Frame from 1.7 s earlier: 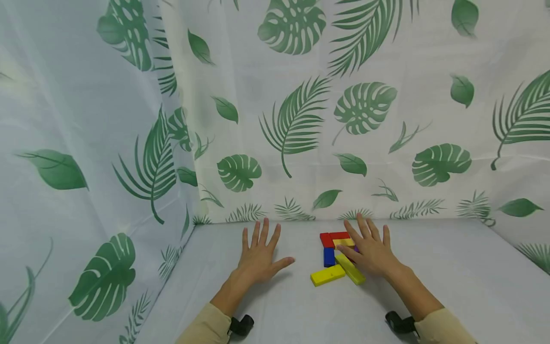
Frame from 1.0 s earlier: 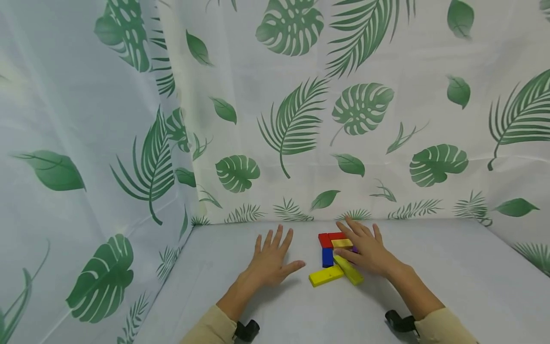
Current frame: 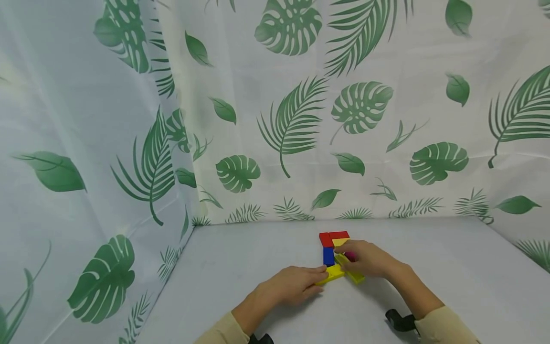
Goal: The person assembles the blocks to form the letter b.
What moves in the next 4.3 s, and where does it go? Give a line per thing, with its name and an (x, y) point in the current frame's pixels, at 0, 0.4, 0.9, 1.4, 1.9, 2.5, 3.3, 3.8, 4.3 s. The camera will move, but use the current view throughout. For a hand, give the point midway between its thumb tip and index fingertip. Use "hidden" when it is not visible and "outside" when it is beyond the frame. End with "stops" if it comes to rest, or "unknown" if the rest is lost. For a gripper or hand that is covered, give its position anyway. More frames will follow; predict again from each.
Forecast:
long yellow block: (329, 274) (328, 275) (326, 277) (322, 279) (316, 281) (307, 282) (295, 277) (294, 279) (294, 287)
long yellow block: (350, 269) (349, 269) (348, 269) (348, 272) (345, 276) (346, 284) (321, 286) (315, 274) (311, 266)
left hand: (336, 283) (334, 284) (330, 287) (329, 287) (327, 292) (319, 290) (307, 282) (304, 282) (305, 287)
right hand: (345, 261) (347, 265) (347, 266) (349, 269) (351, 279) (353, 287) (329, 290) (324, 276) (320, 267)

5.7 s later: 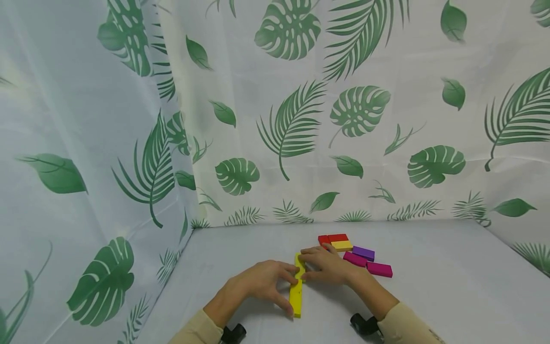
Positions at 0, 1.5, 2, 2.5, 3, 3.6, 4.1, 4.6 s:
right hand: (309, 268) (307, 270) (306, 272) (306, 273) (306, 273) (308, 264) (316, 252) (321, 248)

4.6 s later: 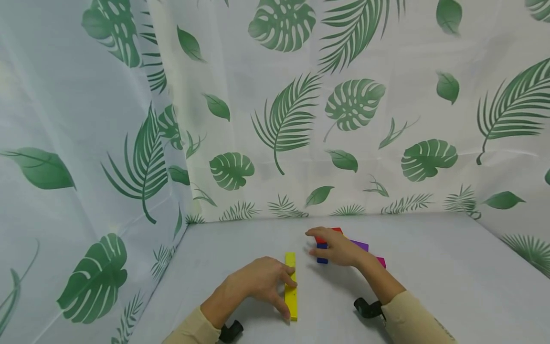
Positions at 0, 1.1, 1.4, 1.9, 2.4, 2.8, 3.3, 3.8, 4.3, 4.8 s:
blue block: (322, 253) (322, 253) (322, 253) (322, 253) (322, 253) (321, 254) (318, 255) (316, 257) (312, 256) (307, 251)
right hand: (316, 243) (326, 251) (327, 252) (327, 253) (327, 252) (326, 254) (324, 256) (322, 257) (319, 257) (314, 253)

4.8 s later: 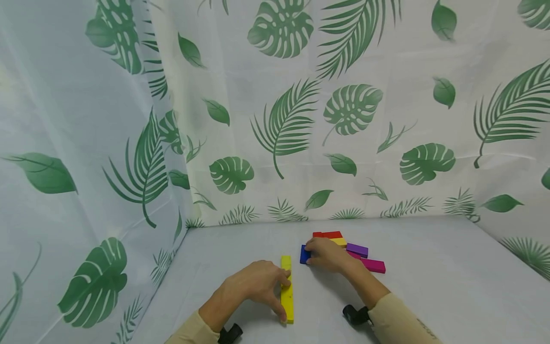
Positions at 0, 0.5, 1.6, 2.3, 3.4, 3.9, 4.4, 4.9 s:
blue block: (306, 254) (300, 250) (293, 247) (289, 247) (285, 248) stops
right hand: (314, 256) (309, 252) (302, 249) (299, 249) (295, 250) stops

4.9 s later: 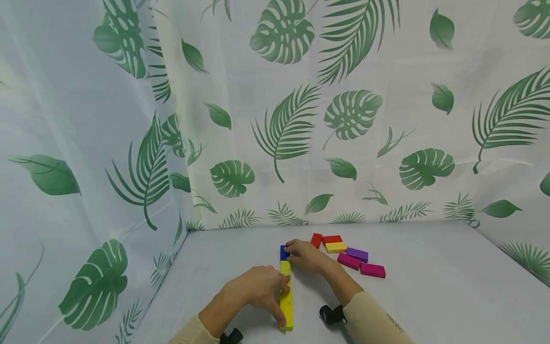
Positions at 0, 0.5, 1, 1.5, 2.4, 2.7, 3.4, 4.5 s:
right hand: (294, 254) (295, 253) (295, 252) (297, 246) (311, 242) (313, 243) (315, 245) (318, 246)

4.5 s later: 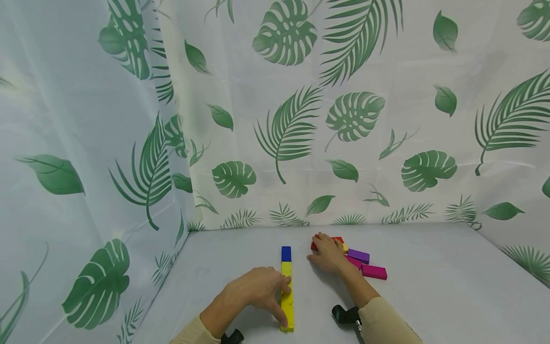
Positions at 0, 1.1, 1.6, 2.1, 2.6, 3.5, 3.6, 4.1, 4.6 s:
red block: (315, 244) (311, 246) (307, 245) (303, 243) (298, 241) (294, 240) (293, 239) stops
right hand: (319, 247) (317, 246) (313, 245) (309, 244) (306, 241) (302, 239) stops

